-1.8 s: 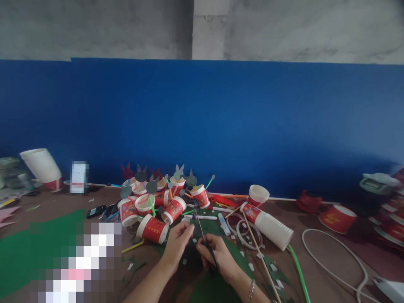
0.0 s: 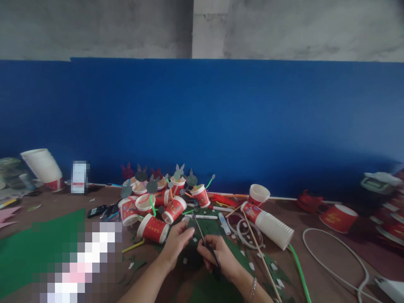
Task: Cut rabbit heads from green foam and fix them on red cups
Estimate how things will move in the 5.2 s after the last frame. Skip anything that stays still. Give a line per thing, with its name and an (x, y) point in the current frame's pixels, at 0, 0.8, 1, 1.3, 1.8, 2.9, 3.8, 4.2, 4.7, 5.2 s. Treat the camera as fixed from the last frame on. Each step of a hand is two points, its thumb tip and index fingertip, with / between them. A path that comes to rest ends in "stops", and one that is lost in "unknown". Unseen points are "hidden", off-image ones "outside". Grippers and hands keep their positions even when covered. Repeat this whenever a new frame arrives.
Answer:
black-handled scissors: (203, 239) (212, 232) (213, 230) (210, 231) (202, 235) stops
small green foam piece: (192, 225) (200, 236) (201, 233) (201, 232) (195, 223) stops
left hand: (197, 227)/(194, 233) (204, 236)/(198, 238) (203, 231)/(196, 238) (202, 230)/(196, 237) (197, 226)/(191, 236) stops
right hand: (194, 247)/(199, 252) (202, 232)/(206, 239) (203, 231)/(206, 238) (201, 234)/(203, 240) (192, 247)/(196, 246) (193, 246)/(196, 248) stops

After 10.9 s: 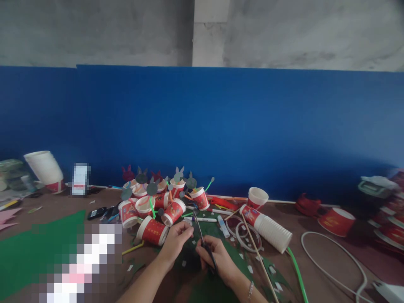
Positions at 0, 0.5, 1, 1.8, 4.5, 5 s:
black-handled scissors: (202, 239) (201, 239) (202, 239) (200, 242) (216, 229) (213, 227)
left hand: (193, 228)/(191, 237) (193, 227)/(192, 236) (193, 225)/(192, 235) (192, 226)/(190, 235) (182, 239)/(192, 234) (184, 240)/(195, 233)
right hand: (193, 248)/(198, 253) (193, 250)/(197, 254) (193, 249)/(198, 254) (192, 252)/(199, 257) (212, 233)/(211, 227) (218, 241)/(215, 228)

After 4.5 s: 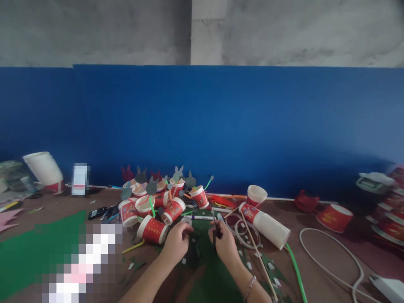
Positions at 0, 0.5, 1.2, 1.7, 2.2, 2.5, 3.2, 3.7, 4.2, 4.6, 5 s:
black-handled scissors: (215, 227) (213, 225) (205, 235) (219, 228) (204, 234) stops
larger round green foam piece: hidden (203, 233) (197, 231) (197, 226) (194, 220) (194, 220) stops
left hand: (182, 237)/(192, 232) (184, 238)/(195, 231) (198, 226)/(195, 233) (197, 226)/(194, 235) (194, 224)/(191, 235) (194, 225)/(194, 235) (196, 225)/(195, 238) stops
right hand: (212, 231)/(211, 225) (218, 239)/(215, 226) (210, 242)/(202, 228) (206, 226)/(209, 223) (194, 237)/(196, 242) (194, 239)/(196, 241) (193, 238)/(197, 244) stops

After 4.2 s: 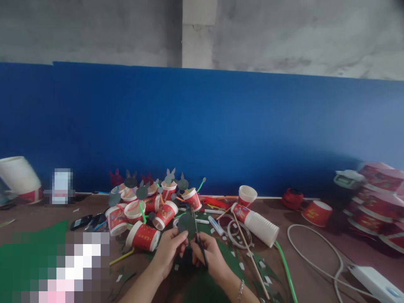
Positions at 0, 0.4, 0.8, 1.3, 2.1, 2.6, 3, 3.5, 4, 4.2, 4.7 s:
left hand: (190, 230)/(187, 243) (190, 231)/(186, 243) (192, 230)/(188, 240) (192, 230)/(188, 239) (189, 227)/(184, 240) (188, 228)/(184, 239) (186, 227)/(181, 240) (184, 226)/(181, 239) (185, 225)/(185, 239) (185, 224)/(184, 238) (189, 228)/(183, 239)

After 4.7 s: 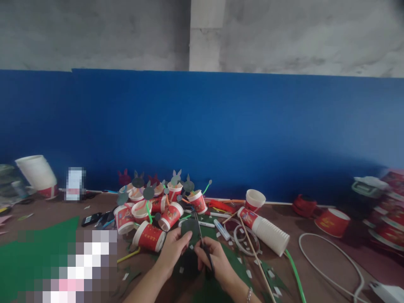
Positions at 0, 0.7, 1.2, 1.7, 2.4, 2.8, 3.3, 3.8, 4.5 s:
left hand: (193, 231)/(188, 242) (193, 230)/(186, 242) (193, 231)/(187, 243) (196, 233)/(194, 241) (196, 232)/(194, 236) (193, 231)/(191, 239) (193, 232)/(189, 242) stops

